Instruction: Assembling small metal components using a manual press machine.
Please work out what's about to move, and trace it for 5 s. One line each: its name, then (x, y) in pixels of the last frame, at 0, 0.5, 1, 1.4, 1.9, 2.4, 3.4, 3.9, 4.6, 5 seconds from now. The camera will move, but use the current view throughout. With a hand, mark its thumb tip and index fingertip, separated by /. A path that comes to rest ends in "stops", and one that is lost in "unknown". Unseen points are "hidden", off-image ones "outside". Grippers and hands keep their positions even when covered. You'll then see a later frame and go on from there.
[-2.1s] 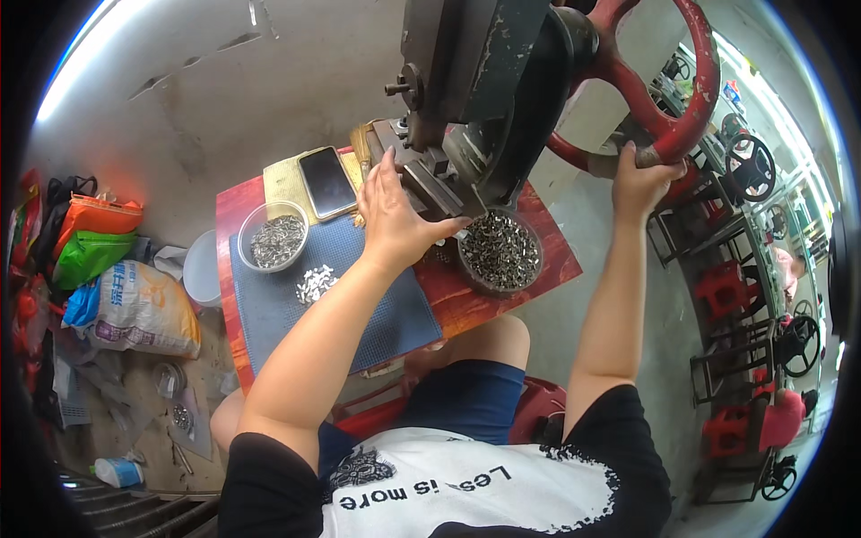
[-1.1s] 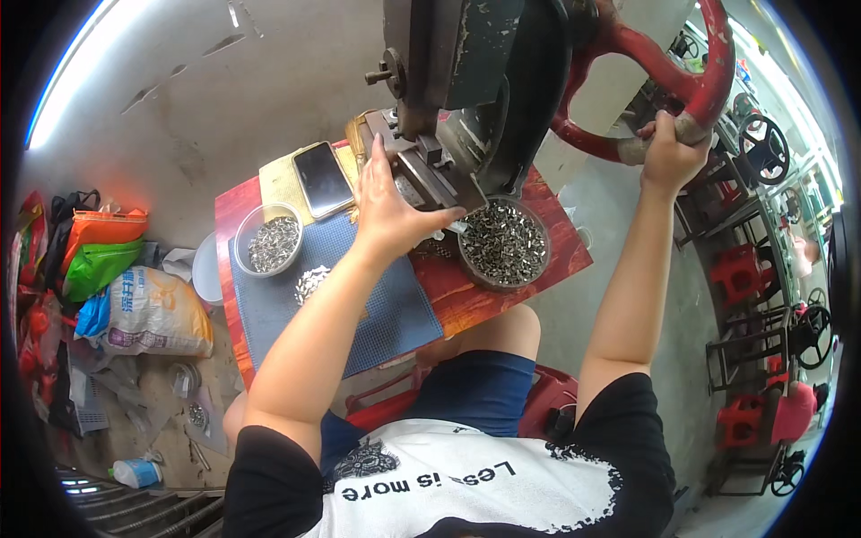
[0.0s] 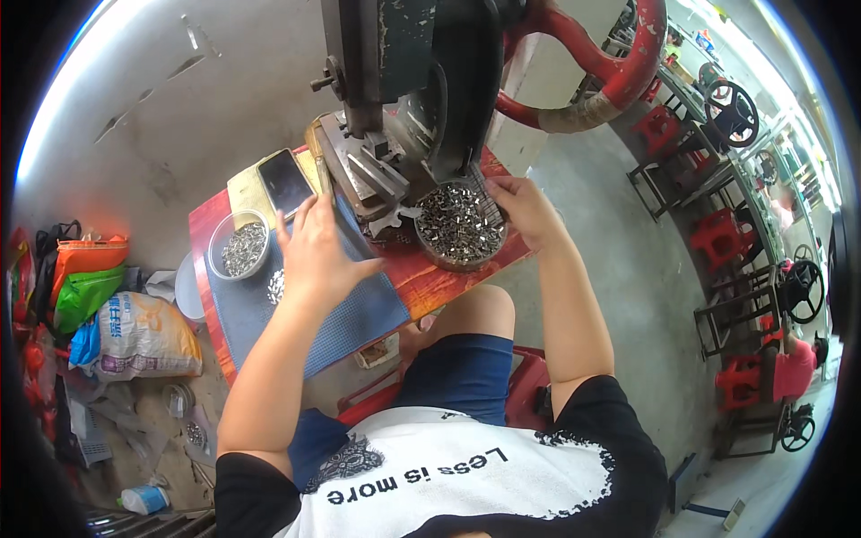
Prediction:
dark slotted metal jig bar: (487, 196) (487, 188) (299, 316) (307, 317) (308, 316) (310, 318) (303, 321) stops
flat metal cover strip: (352, 239) (322, 248) stops
left hand: (381, 259)/(329, 186) (345, 291)/(321, 252) (290, 323)/(279, 310) (293, 328)/(280, 315) (298, 326)/(285, 314) (290, 306)/(283, 300) (286, 333)/(282, 325) (285, 332)/(281, 324) (306, 288)/(301, 280) (280, 312)/(275, 305)
right hand: (486, 182)/(477, 186) (477, 193)/(483, 178) (311, 318)/(312, 302) (315, 285)/(327, 270) (293, 287)/(286, 277) (309, 297)/(306, 288) (324, 281)/(326, 271) (351, 281)/(350, 272) (339, 296)/(336, 286) (332, 288)/(331, 280)

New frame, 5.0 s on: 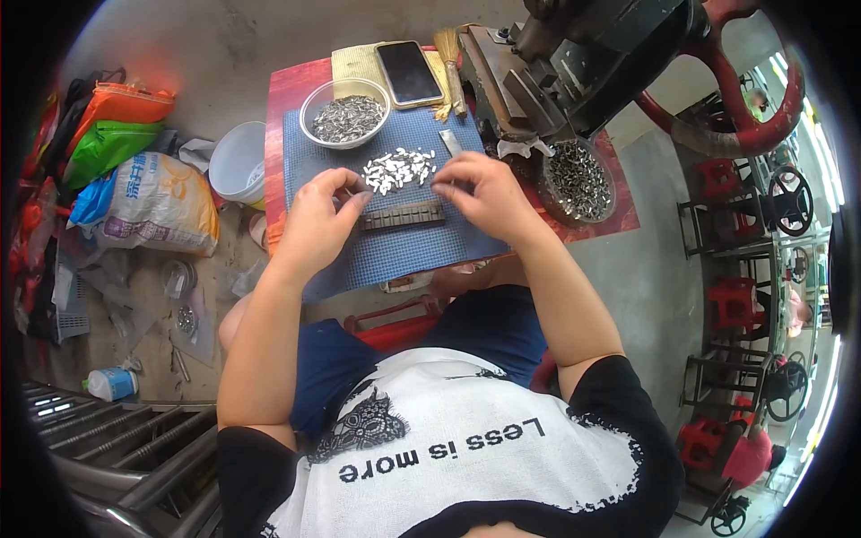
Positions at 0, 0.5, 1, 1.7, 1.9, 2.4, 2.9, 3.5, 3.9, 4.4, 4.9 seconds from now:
dark slotted metal jig bar: (404, 217) (403, 214) (407, 215) (400, 216) (402, 214) (404, 216) (396, 216) (396, 216) (406, 216) (395, 217) (386, 217)
left hand: (368, 200)/(363, 192) (372, 220)/(370, 210) (399, 179)/(397, 173) (372, 194)/(368, 191) (378, 211)/(373, 206) (380, 217)/(375, 208) (377, 200)/(380, 190) (368, 181)/(368, 175) (393, 210)/(388, 202) (391, 216)/(390, 207) (372, 237)/(362, 213)
right hand: (437, 192)/(438, 185) (436, 186)/(437, 175) (445, 185)/(443, 174) (437, 208)/(437, 197) (433, 215)/(433, 205) (409, 186)/(408, 177) (425, 198)/(424, 187) (413, 204)/(414, 193) (412, 189)/(409, 179) (414, 218)/(410, 209) (406, 207)/(427, 199)

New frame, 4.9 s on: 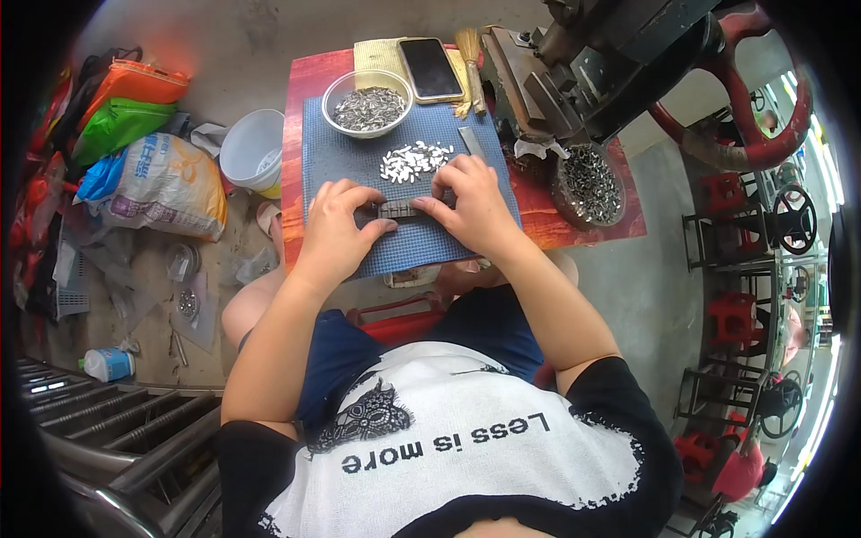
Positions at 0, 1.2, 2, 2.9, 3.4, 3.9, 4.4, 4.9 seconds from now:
left hand: (387, 228)/(377, 203) (373, 107)/(371, 97) (367, 104)/(369, 96) (369, 101)/(366, 97) (367, 107)/(361, 98) (372, 103)/(364, 98) (370, 110)/(362, 104) (370, 125)/(357, 119)
right hand: (423, 200)/(444, 193) (390, 83)/(392, 82) (373, 92)/(376, 89) (369, 91)/(371, 92) (368, 88)/(372, 89) (370, 93)/(372, 96) (371, 96)/(371, 98) (380, 86)/(380, 87)

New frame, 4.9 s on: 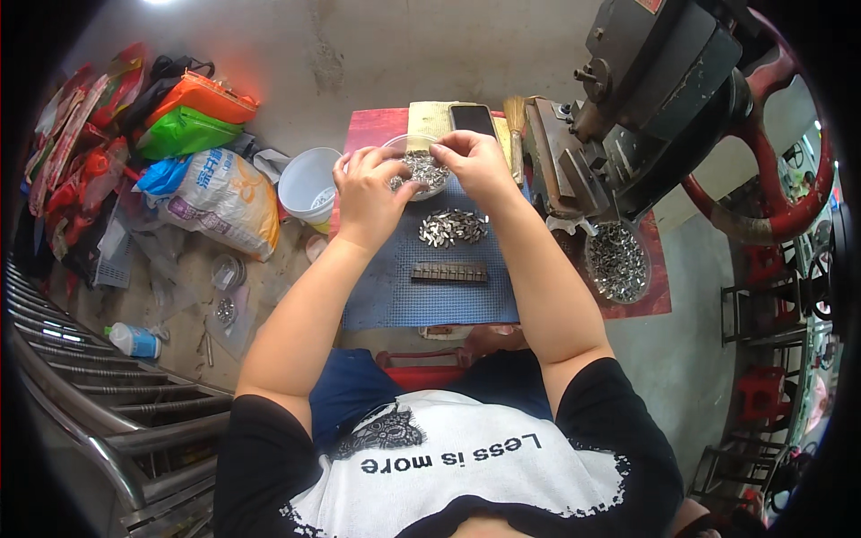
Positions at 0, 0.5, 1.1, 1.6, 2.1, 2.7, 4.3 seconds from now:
left hand: (418, 185)/(406, 178) (418, 268)/(403, 255) (427, 275)/(412, 259) stops
right hand: (429, 149)/(430, 149) (433, 233)/(439, 233) (424, 260)/(433, 249) (431, 262)/(439, 254) (432, 259)/(442, 249) (450, 262)/(455, 253) (484, 268)/(487, 258)

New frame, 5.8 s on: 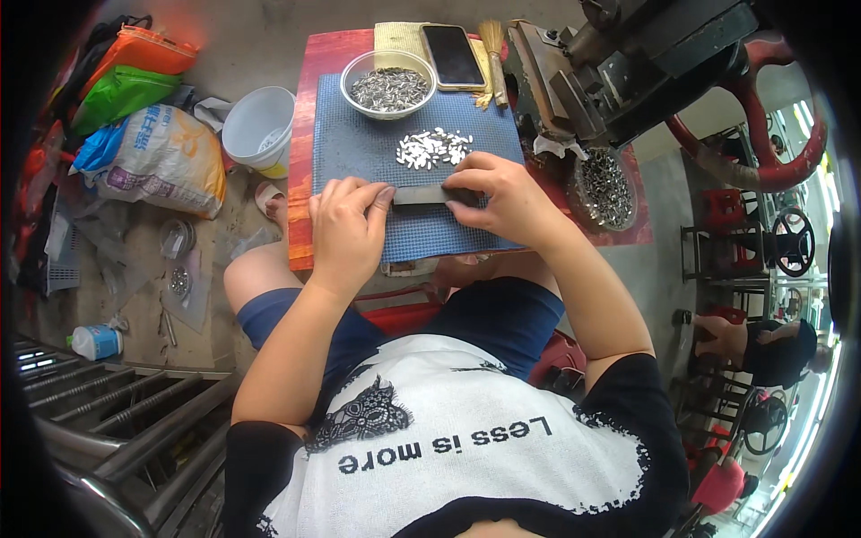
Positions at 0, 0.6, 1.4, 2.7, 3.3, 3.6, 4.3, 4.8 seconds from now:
dark slotted metal jig bar: (430, 199) (430, 204) (573, 109) (553, 78) (562, 104) (566, 109) (628, 179) (626, 185)
flat metal cover strip: (428, 194) (438, 192) (585, 104) (568, 74) (578, 100) (583, 104) (536, 134) (503, 157)
left hand: (392, 194)/(385, 193) (414, 201)/(405, 181) (582, 145)/(549, 53) (575, 113)/(532, 22) (582, 142)/(536, 43) (585, 146)/(540, 49) (614, 213)/(647, 119) (491, 183)/(485, 114)
right hand: (454, 206)/(448, 186) (466, 209)/(465, 189) (601, 99)/(599, 97) (788, 139)/(799, 146) (758, 155)/(773, 167) (741, 153)/(756, 170) (631, 167)/(618, 169) (642, 169)/(623, 168)

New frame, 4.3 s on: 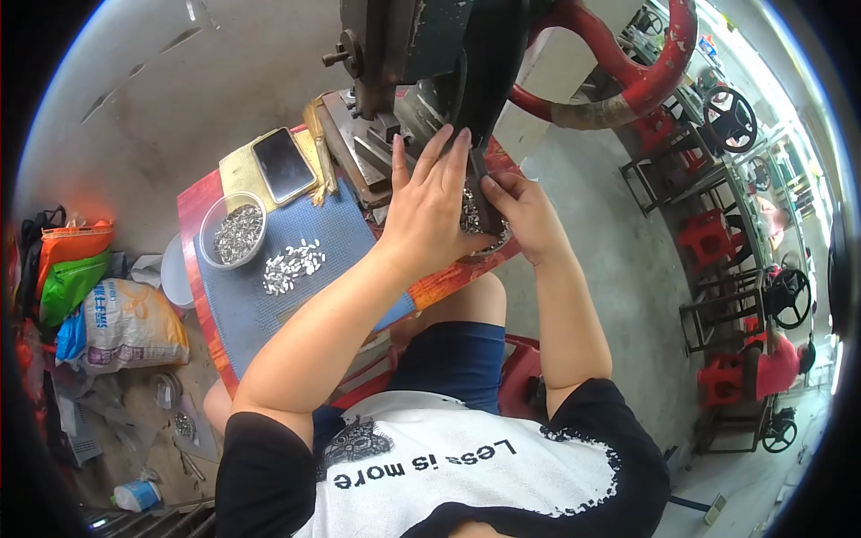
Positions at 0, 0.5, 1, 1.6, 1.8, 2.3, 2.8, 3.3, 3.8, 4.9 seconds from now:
dark slotted metal jig bar: (482, 195) (493, 195) (323, 308) (313, 307) (317, 308) (322, 302) (320, 304) (327, 301) (321, 302) (313, 306)
flat metal cover strip: (361, 213) (345, 248) (318, 245) stops
left hand: (480, 238)/(456, 131) (358, 268)/(325, 208) (277, 293)/(275, 285) (226, 234)/(224, 231) (257, 261)/(256, 256) (293, 284)/(289, 278) (288, 286)/(282, 276) (290, 292)/(288, 284) (291, 312)/(289, 303) (292, 322)/(290, 311)
right hand: (479, 181)/(474, 186) (499, 172)/(481, 182) (328, 322)/(316, 300) (315, 308)/(307, 292) (304, 283)/(300, 272) (341, 291)/(338, 282) (349, 302)/(343, 295) (336, 252)/(337, 244) (342, 302)/(339, 293) (328, 306)/(324, 295)

